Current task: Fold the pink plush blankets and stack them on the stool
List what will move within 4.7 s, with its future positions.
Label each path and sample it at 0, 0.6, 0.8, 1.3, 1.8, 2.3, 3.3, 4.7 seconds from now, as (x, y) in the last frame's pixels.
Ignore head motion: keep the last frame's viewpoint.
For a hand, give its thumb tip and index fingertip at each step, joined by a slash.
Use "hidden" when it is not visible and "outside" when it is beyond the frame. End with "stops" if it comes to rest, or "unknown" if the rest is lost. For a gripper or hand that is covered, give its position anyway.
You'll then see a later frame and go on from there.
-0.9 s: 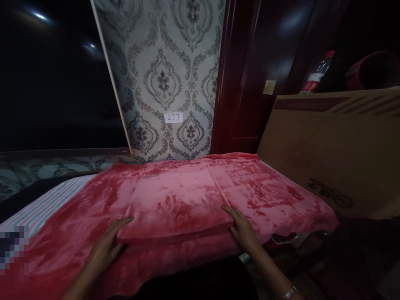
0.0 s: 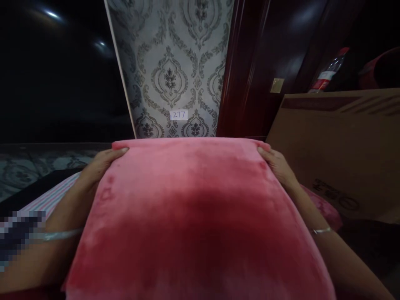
small folded pink plush blanket: (195, 212) (183, 190) stops
left hand: (130, 148)/(130, 152) (133, 207)/(136, 200) (131, 222)/(137, 213) (170, 203)/(167, 189) (169, 205)/(166, 191) (186, 204)/(181, 189) (170, 174)/(168, 167) (192, 185)/(191, 175)

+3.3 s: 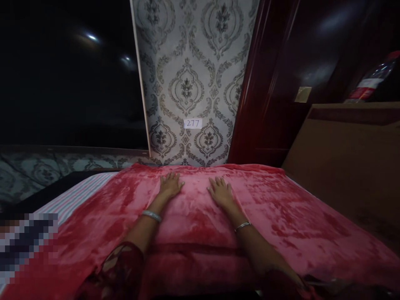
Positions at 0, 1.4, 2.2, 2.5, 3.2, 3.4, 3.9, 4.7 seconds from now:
left hand: (181, 184)/(179, 177) (204, 199)/(204, 187) (164, 195)/(160, 186) unknown
right hand: (209, 188)/(211, 179) (212, 192)/(213, 183) (213, 193)/(214, 184) (235, 208)/(236, 197) (247, 221)/(245, 210) (253, 229)/(252, 214) (241, 255)/(243, 226) (255, 257)/(247, 227)

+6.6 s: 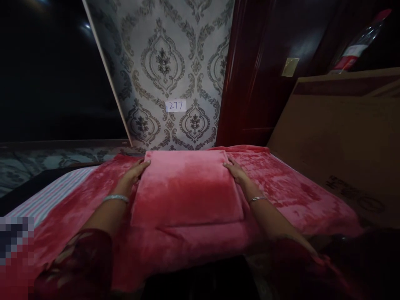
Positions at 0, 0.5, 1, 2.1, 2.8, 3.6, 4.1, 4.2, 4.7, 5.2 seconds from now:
small folded pink plush blanket: (187, 185) (188, 189) (188, 196) stops
left hand: (154, 162)/(149, 161) (154, 182)/(146, 175) (152, 190)/(145, 179) (162, 189)/(159, 179) (175, 187)/(174, 176) (174, 188)/(173, 177) (200, 181)/(198, 170) (200, 179)/(199, 170) (167, 173)/(163, 167) (166, 173)/(163, 167)
right hand: (222, 165)/(225, 160) (226, 186)/(229, 176) (232, 192)/(233, 182) (199, 192)/(197, 181) (227, 194)/(230, 184) (206, 176)/(210, 168) (207, 177)/(211, 169) (207, 177)/(211, 169) (208, 176)/(211, 168) (184, 173)/(185, 166)

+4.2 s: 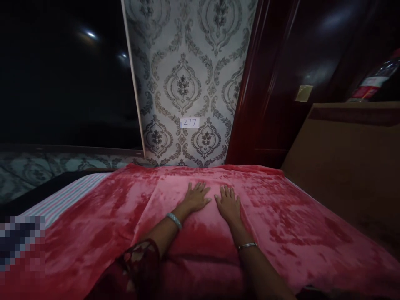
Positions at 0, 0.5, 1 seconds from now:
left hand: (210, 197)/(208, 186) (175, 186)/(172, 179) (175, 186)/(172, 179)
right hand: (217, 196)/(221, 187) (217, 194)/(221, 186) (193, 188)/(195, 181)

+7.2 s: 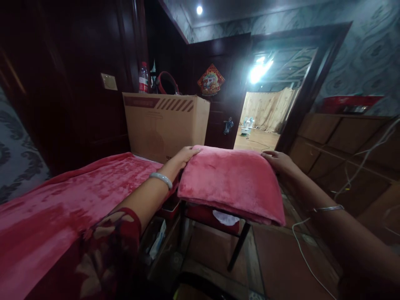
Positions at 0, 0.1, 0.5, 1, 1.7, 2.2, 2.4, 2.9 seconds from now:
small folded pink plush blanket: (230, 179) (229, 179) (229, 182) (207, 183) stops
large pink plush blanket: (56, 217) (56, 217) (56, 217) (56, 217) (56, 217) outside hidden hidden
left hand: (201, 151)/(202, 152) (202, 150)/(203, 150) (190, 157)/(184, 151) (64, 269)/(69, 243) unknown
right hand: (256, 153)/(258, 153) (251, 152)/(252, 146) (228, 171)/(224, 157) unknown

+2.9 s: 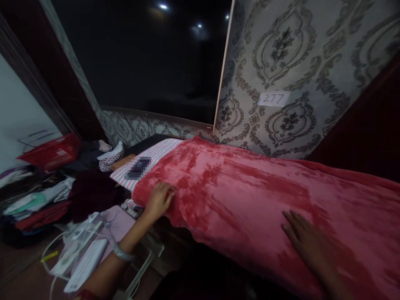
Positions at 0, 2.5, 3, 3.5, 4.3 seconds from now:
large pink plush blanket: (244, 200) (264, 188) (262, 192) (253, 190) (253, 190)
right hand: (284, 226)/(282, 214) outside outside outside (294, 201)/(299, 190)

